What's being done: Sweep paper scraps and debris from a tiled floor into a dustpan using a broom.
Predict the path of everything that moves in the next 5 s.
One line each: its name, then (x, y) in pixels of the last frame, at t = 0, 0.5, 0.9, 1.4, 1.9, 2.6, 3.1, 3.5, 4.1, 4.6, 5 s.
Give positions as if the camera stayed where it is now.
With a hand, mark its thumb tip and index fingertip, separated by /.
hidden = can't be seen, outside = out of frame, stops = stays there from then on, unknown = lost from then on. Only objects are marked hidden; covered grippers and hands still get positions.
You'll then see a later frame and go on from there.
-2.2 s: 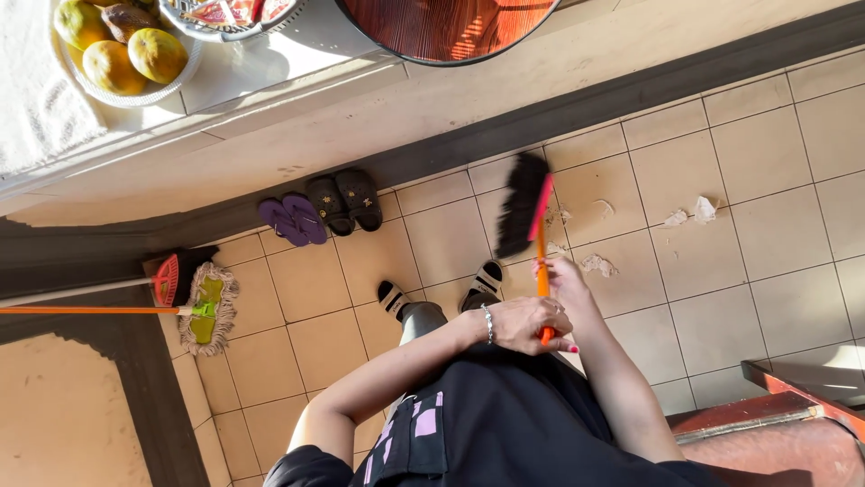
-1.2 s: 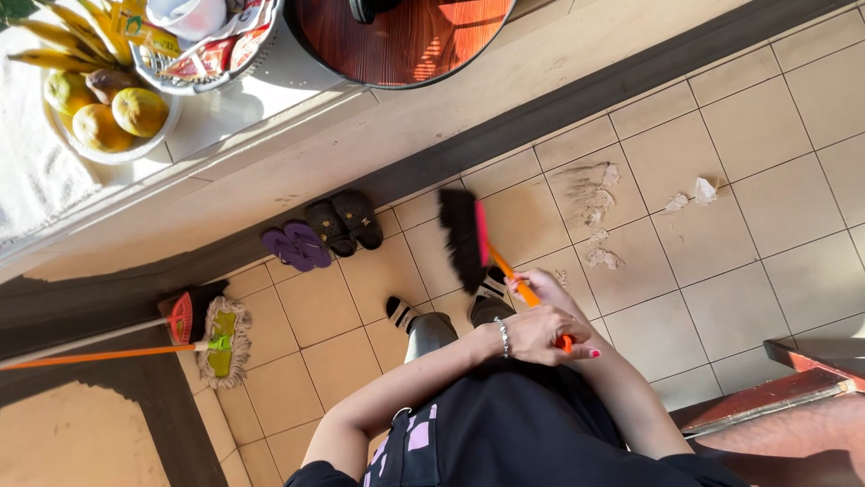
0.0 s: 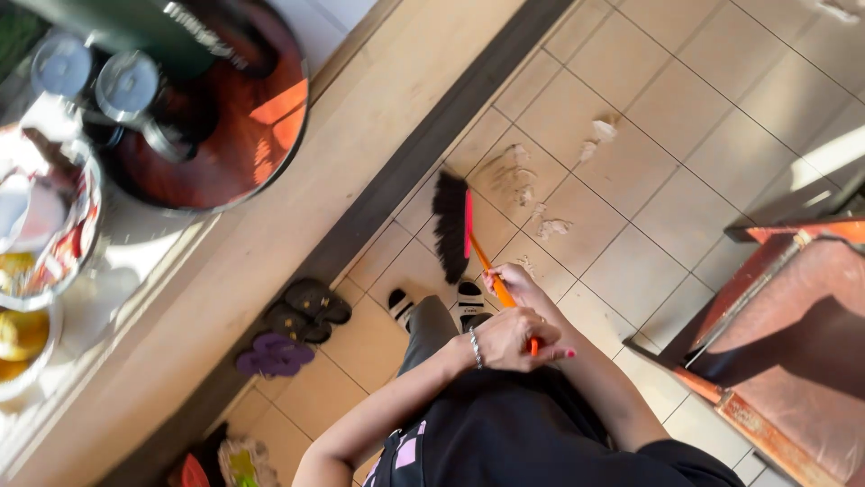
broom with orange handle and black bristles: (481, 257) (588, 379) (560, 478) (597, 389) (689, 473) (708, 466) (856, 473) (816, 386) outside outside outside
left hand: (569, 359)/(539, 352) outside (624, 462)/(600, 446) (630, 485)/(615, 448) outside outside outside outside outside outside outside
right hand: (489, 271)/(483, 275) (547, 359)/(533, 353) (537, 437)/(532, 433) (559, 359)/(552, 357) (623, 428)/(619, 416) (636, 419)/(630, 413) (755, 426)/(749, 419) (719, 364)/(714, 361) (793, 352)/(788, 349) outside (842, 351)/(836, 349)

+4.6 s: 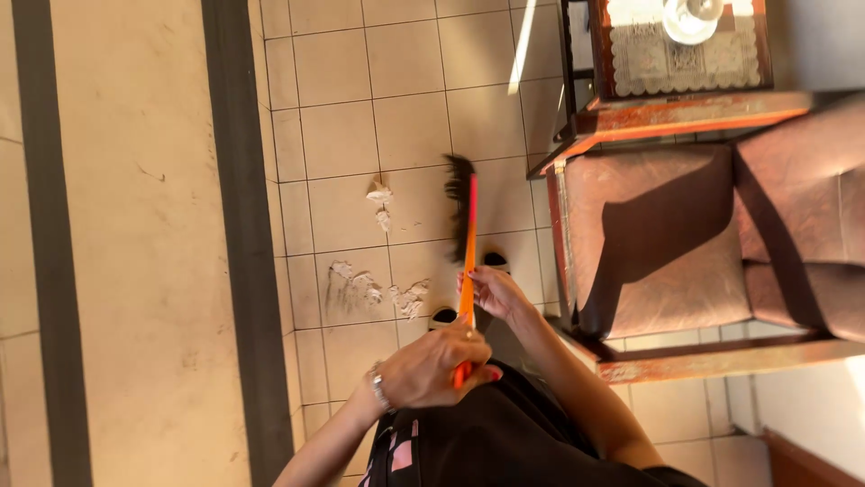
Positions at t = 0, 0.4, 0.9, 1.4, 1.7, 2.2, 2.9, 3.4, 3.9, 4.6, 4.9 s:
broom with orange handle and black bristles: (469, 264) (532, 249) (521, 206) (491, 199) (491, 156) (511, 147) (484, 129) (453, 75) (497, 40) outside outside
left hand: (496, 378)/(474, 369) (538, 305)/(513, 308) (577, 300)/(542, 299) (551, 239)/(524, 251) (546, 259)/(518, 255) (528, 185)/(515, 188) (379, 145)/(389, 159) (444, 73)/(440, 89) (478, 53)/(465, 62) outside outside
right hand: (472, 273)/(465, 273) (507, 266)/(504, 268) (512, 228)/(506, 230) (491, 219)/(487, 222) (492, 185)/(483, 179) (513, 180)/(511, 180) (460, 163)/(461, 166) (454, 125)/(454, 128) (493, 90)/(493, 91) (465, 51)/(463, 58) (493, 4)/(489, 9)

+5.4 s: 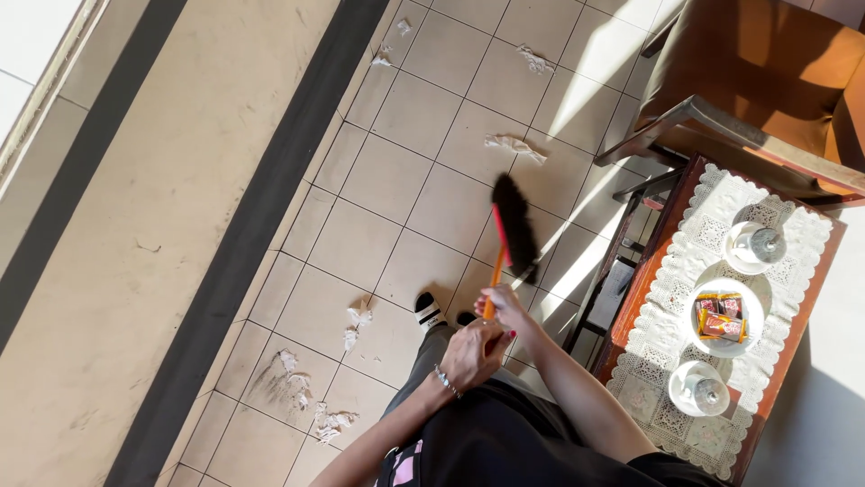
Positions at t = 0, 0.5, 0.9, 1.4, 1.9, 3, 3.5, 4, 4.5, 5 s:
broom with orange handle and black bristles: (499, 265) (472, 263) (593, 252) (536, 230) (417, 328) (311, 280) (212, 297) (288, 94) (246, 85) (175, 190)
long twisted white paper scrap: (516, 146) (516, 146) (516, 146) (492, 149) (335, 291) (254, 326) (185, 366) (192, 315) stops
small twisted white paper scrap: (381, 57) (381, 57) (381, 57) (381, 57) (381, 57) (381, 57) (381, 57) (381, 57) (111, 44) hidden
left hand: (514, 336)/(499, 346) (552, 377)/(521, 370) (582, 349)/(559, 338) (569, 319)/(550, 331) (514, 355)/(502, 370) (345, 315)/(348, 320) (255, 326)/(250, 323) (269, 176)/(268, 175) (237, 126)/(238, 138) (180, 123)/(192, 145)
right hand: (482, 286)/(483, 291) (479, 274)/(476, 277) (573, 257)/(571, 257) (526, 253)/(526, 255) (443, 314)/(446, 317) (348, 271)/(353, 270) (263, 280)/(266, 283) (329, 112)/(331, 115) (298, 115)/(302, 120) (214, 182)/(227, 191)

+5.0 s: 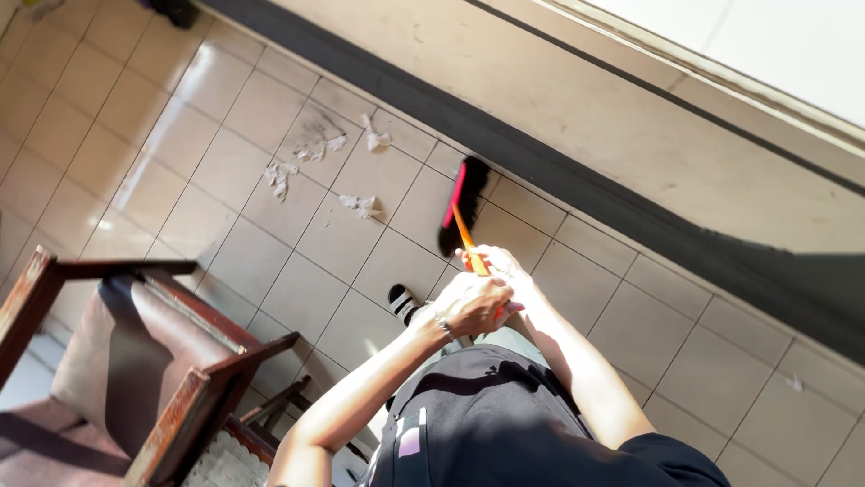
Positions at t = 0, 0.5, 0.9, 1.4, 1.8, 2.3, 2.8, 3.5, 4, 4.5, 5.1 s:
broom with orange handle and black bristles: (465, 237) (455, 250) (505, 234) (369, 121) (286, 80) (267, 44) outside (121, 39) (122, 28) (82, 1) outside
long twisted white paper scrap: (373, 134) (373, 134) (373, 134) (373, 134) (317, 76) (145, 52) stops
left hand: (521, 311)/(498, 307) (438, 338)/(411, 334) (440, 232)/(447, 235) (320, 118)/(326, 131) (262, 94)/(265, 104) (212, 58)/(216, 65) outside/(95, 6) (143, 31)/(136, 35) (116, 30)/(108, 34) (90, 8)/(82, 16) outside
right hand: (475, 251)/(465, 257) (469, 261)/(458, 270) (497, 233)/(488, 240) (395, 151)/(399, 155) (332, 110)/(334, 118) (304, 87)/(302, 90) (192, 37)/(198, 41) (185, 76)/(186, 76) (195, 77)/(195, 76) (151, 51)/(151, 50) (126, 28)/(128, 27)

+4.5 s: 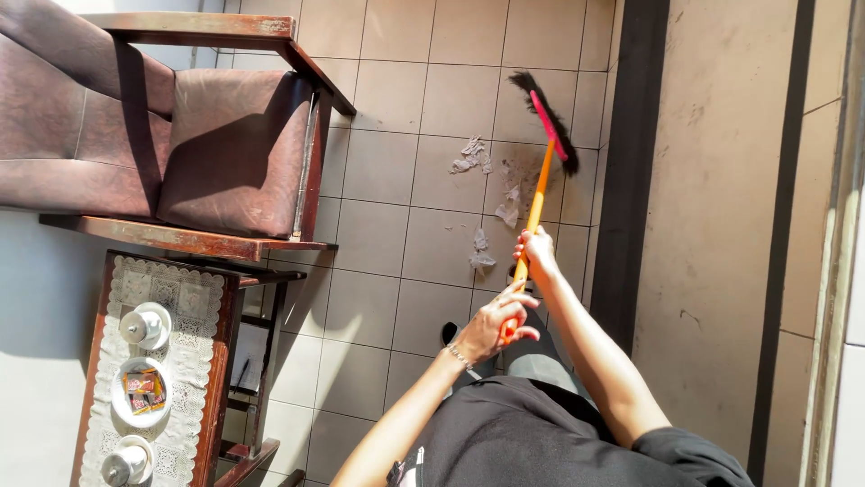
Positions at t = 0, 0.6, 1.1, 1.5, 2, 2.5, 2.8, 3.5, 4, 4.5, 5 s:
broom with orange handle and black bristles: (538, 203) (550, 185) (537, 166) (571, 130) (580, 173) (505, 159) (503, 201) (400, 115) (359, 137) (243, 216) (268, 212)
bunch of torn paper scraps and dirt: (491, 166) (491, 166) (491, 166) (491, 166) (551, 110) (486, 172) (479, 172) (87, 95) stops
left hand: (535, 343)/(519, 326) (535, 329)/(518, 309) (541, 275)/(535, 250) (542, 252)/(524, 234) (547, 263)/(546, 246) (468, 289)/(458, 275) (431, 339)/(428, 341) (409, 187)/(409, 177) (348, 289)/(347, 294) (301, 315)/(302, 314) (298, 308)/(302, 313)
right hand: (522, 233)/(523, 233) (534, 219)/(536, 220) (527, 208)/(528, 210) (548, 181)/(549, 180) (564, 228)/(565, 228) (545, 198)/(542, 184) (556, 236)/(552, 228) (433, 141)/(439, 136) (417, 162)/(420, 147) (263, 220)/(270, 222) (291, 193)/(295, 194)

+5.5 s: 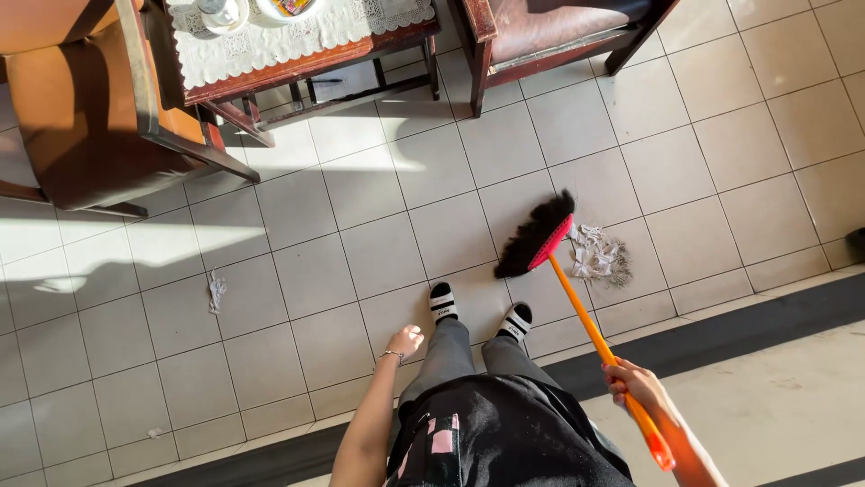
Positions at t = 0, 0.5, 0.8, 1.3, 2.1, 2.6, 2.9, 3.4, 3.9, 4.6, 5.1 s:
broom with orange handle and black bristles: (585, 318) (470, 260) (519, 268) (525, 347) (508, 308) (550, 314) (497, 249) (525, 342) (574, 360) (587, 397) (567, 344)
crumpled white paper wad: (501, 266) (501, 266) (501, 266) (465, 285) (455, 257) hidden hidden hidden hidden hidden hidden
bunch of torn paper scraps and dirt: (595, 253) (595, 253) (595, 253) (595, 253) (595, 253) (480, 249) outside stops
left hand: (424, 335)/(419, 328) (394, 364)/(389, 357) (441, 338)/(443, 318) (526, 437)/(553, 406) (477, 362)/(485, 343) (477, 350)/(486, 331) (475, 340)/(485, 321) (484, 349)/(493, 336) (525, 422)/(541, 416) (512, 376)/(525, 367) (543, 372)/(556, 363)
right hand: (609, 366)/(605, 366) (500, 298)/(502, 299) (542, 305)/(538, 312) (551, 390)/(544, 396) (546, 334)/(544, 339) (575, 360)/(582, 347) (532, 293)/(529, 286) (536, 394)/(533, 396) (547, 409)/(541, 409) (561, 442)/(553, 437) (536, 401)/(531, 400)

